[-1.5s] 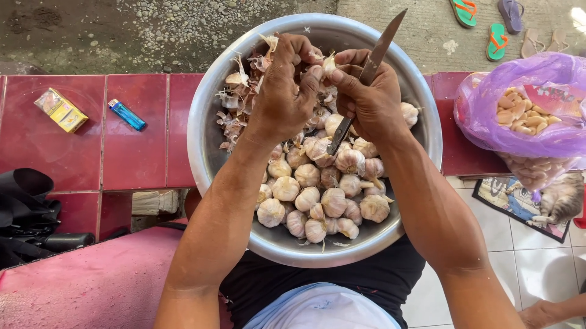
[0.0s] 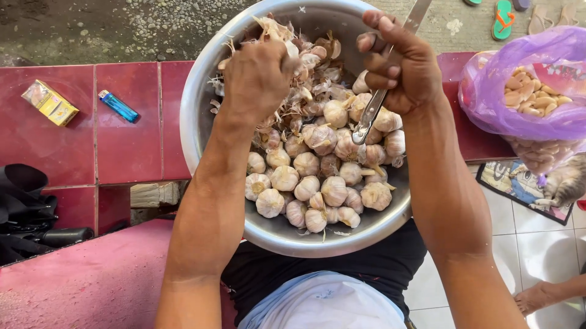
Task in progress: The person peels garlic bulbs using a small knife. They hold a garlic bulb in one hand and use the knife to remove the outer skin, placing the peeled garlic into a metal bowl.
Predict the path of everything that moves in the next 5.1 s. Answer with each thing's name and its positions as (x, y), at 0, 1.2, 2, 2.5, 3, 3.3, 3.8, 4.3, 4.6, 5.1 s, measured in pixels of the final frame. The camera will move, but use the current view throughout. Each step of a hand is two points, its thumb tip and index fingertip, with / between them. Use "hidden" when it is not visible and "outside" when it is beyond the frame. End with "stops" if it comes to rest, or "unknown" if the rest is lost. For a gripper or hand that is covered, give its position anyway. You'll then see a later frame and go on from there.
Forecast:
small dark-handled knife: (389, 73) (358, 68) (369, 62) (378, 66) (483, 146) (536, 187) (529, 204) (371, 52) (352, 51) (361, 43)
pale garlic clove: (374, 41) (320, 57) (326, 52) (337, 49) hidden hidden hidden hidden hidden hidden
small garlic bulb with papery skin: (349, 217) (349, 217) (349, 217) (349, 217) (349, 217) (349, 217) (354, 207) (329, 47) (312, 44) (305, 37)
left hand: (302, 57)/(285, 74) (327, 69)/(324, 53) (311, 36)/(320, 48) (318, 39)/(319, 49) (319, 74)/(335, 62) (338, 176)/(356, 177) (355, 204)/(351, 203) (347, 57)/(343, 40) (329, 51)/(325, 33) (316, 34)/(319, 20)
right hand: (381, 22)/(372, 21) (325, 59)/(330, 63) (331, 58)/(332, 57) (346, 55)/(347, 54) unknown

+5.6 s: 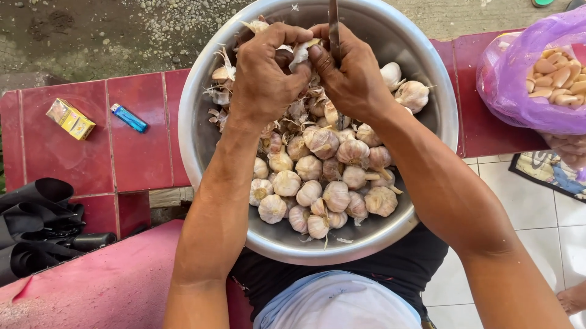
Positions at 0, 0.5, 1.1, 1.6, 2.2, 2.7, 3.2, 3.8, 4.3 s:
small dark-handled knife: (336, 50) (311, 68) (324, 79) (369, 53) (302, 59) (303, 58) (320, 48) (336, 73) (352, 66)
small garlic bulb with papery skin: (300, 53) (292, 71) (291, 80) (288, 56) (276, 53) (278, 55) (291, 64) (298, 54) (295, 56)
left hand: (308, 61)/(312, 40) (303, 85)/(285, 76) (311, 83)/(297, 83) (302, 56)/(301, 46) (287, 47)/(284, 39) (289, 48)/(285, 47) (308, 61)/(307, 61) (303, 48)/(311, 33) (305, 53)/(303, 38)
right hand: (309, 49)/(305, 45) (302, 77)/(307, 80) (314, 84)/(309, 92) (334, 61)/(323, 29) (309, 71)/(300, 29) (310, 72)/(297, 34) (326, 64)/(315, 56) (328, 48)/(325, 53) (316, 63)/(315, 37)

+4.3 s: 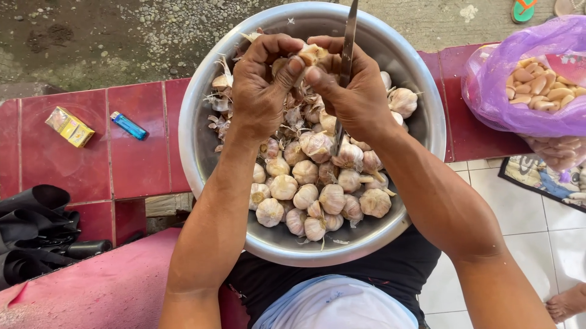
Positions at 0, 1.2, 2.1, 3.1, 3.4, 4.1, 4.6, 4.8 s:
small garlic bulb with papery skin: (291, 64) hidden (258, 64) (275, 93) (262, 80) (268, 82) (272, 83) (254, 69)
plump pale garlic clove: (314, 55) (300, 72) (306, 67) (307, 70) (302, 86) (309, 61) (305, 73) (303, 72)
left hand: (301, 61)/(299, 47) (288, 58)/(288, 69) (278, 54)/(277, 50) (287, 74)/(286, 80) (274, 67)/(271, 78) (301, 68)/(296, 62) (278, 66)/(277, 70) (275, 56)/(275, 37)
right hand: (312, 70)/(310, 47) (309, 61)/(304, 56) (313, 59)/(307, 47) (310, 76)/(322, 62) (303, 96)/(308, 74) (318, 66)/(319, 55) (309, 75)/(313, 63) (308, 72)/(310, 63)

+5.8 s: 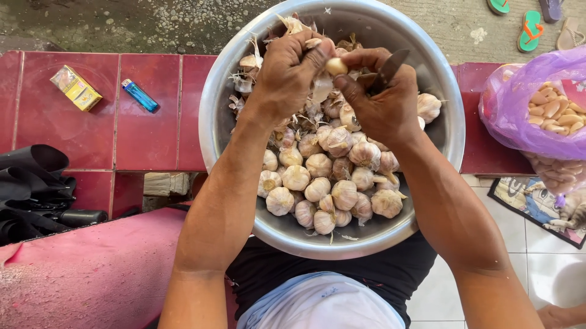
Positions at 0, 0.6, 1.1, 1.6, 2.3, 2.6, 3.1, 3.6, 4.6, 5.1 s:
small dark-handled knife: (379, 80) (389, 74) (400, 66) (398, 55) (396, 40) (414, 88) (353, 54) (314, 33) (315, 34) (321, 36)
small garlic bulb with papery skin: (313, 46) (323, 45) (287, 50) (295, 45) (308, 50) (307, 54) (295, 39) (295, 19) (301, 27) (309, 24)
plump pale garlic clove: (336, 67) (348, 56) (376, 46) hidden hidden hidden hidden hidden hidden hidden
left hand: (330, 42)/(339, 60) (338, 53)/(342, 64) (306, 58)/(290, 30) (303, 37)/(304, 31) (317, 47)/(320, 31) (309, 52)/(316, 45) (302, 42)/(307, 39) (304, 25)/(302, 19) (305, 22)/(306, 23) (313, 28)/(314, 13)
right hand: (334, 77)/(344, 62) (348, 69)/(348, 45) (388, 36)/(380, 43) (552, 88)/(557, 88) (383, 33)/(399, 52) (413, 33)/(380, 57) (339, 6)/(327, 31) (315, 42)/(312, 3) (317, 43)/(304, 17) (319, 43)/(313, 26)

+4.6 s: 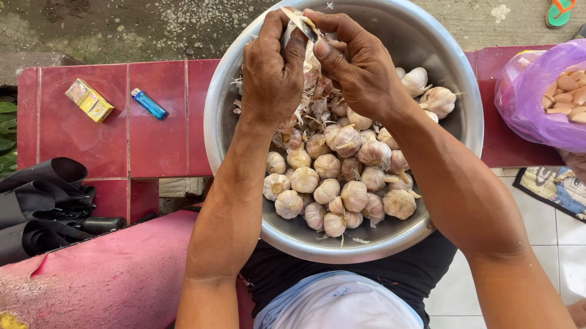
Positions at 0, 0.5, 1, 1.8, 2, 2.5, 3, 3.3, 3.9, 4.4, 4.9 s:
small dark-handled knife: (314, 37) (320, 39) (357, 64) (347, 66) (362, 55) (365, 56) (365, 53) (364, 54) (362, 53) (367, 45) (365, 53)
small garlic bulb with papery skin: (299, 31) (307, 27) (312, 31) (311, 39) (315, 47) (322, 39) (315, 44) (314, 39) (306, 32) (304, 34) (300, 46)
small pale garlic clove: hidden hidden hidden hidden hidden hidden (327, 56) (329, 50) (325, 46) (328, 40) (323, 46)
left hand: (302, 26)/(304, 25) (310, 32)/(312, 15) (315, 39)/(316, 12) (321, 42)/(315, 35) (324, 59)/(317, 37) (328, 60)/(326, 42) (319, 56)/(313, 62) (325, 62)/(327, 37) (312, 28)/(310, 17) (314, 30)/(309, 14) (310, 49)/(311, 36)
right hand: (315, 46)/(303, 19) (319, 46)/(312, 28) (343, 26)/(355, 40) (333, 37)/(342, 50) (350, 23)/(358, 34) (329, 48)/(340, 53) (330, 65)/(337, 68) (326, 67)/(325, 55) (322, 58)/(325, 48) (329, 47)/(322, 38) (334, 47)/(331, 48)

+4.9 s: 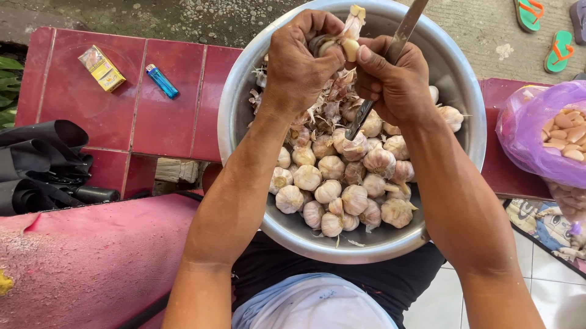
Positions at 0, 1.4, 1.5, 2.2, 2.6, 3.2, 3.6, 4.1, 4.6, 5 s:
small dark-handled knife: (388, 62) (392, 59) (389, 57) (372, 49) (386, 52) (391, 55) (383, 53) (370, 54) (365, 51) (387, 64)
small garlic bulb with papery skin: (330, 46) (343, 39) (341, 39) (334, 29) (348, 30) (347, 34) (338, 31) (337, 33) (336, 28) (331, 16)
small pale garlic clove: (350, 49) (354, 51) (353, 49) (368, 58) (381, 52) (382, 50) (382, 54) (365, 57) (360, 56) (376, 50)
slender pale garlic clove: hidden hidden hidden (345, 40) (357, 41) (357, 42) (349, 43) (349, 43) (347, 40) (370, 35)
left hand: (338, 50)/(342, 37) (346, 42)/(348, 31) (347, 40)/(345, 19) (338, 27)/(329, 26) (330, 26)/(323, 17) (346, 40)/(348, 50) (340, 34)/(345, 36) (336, 34)/(337, 45) (337, 28)/(345, 32) (328, 22)/(333, 23)
right hand: (360, 52)/(356, 53) (361, 52)/(354, 46) (352, 52)/(353, 44) (342, 55)/(351, 58) (353, 47)/(361, 48) (358, 44)/(358, 44) (351, 48)/(365, 46) (342, 52)/(359, 42) (340, 49)/(343, 47) (374, 42)/(359, 40)

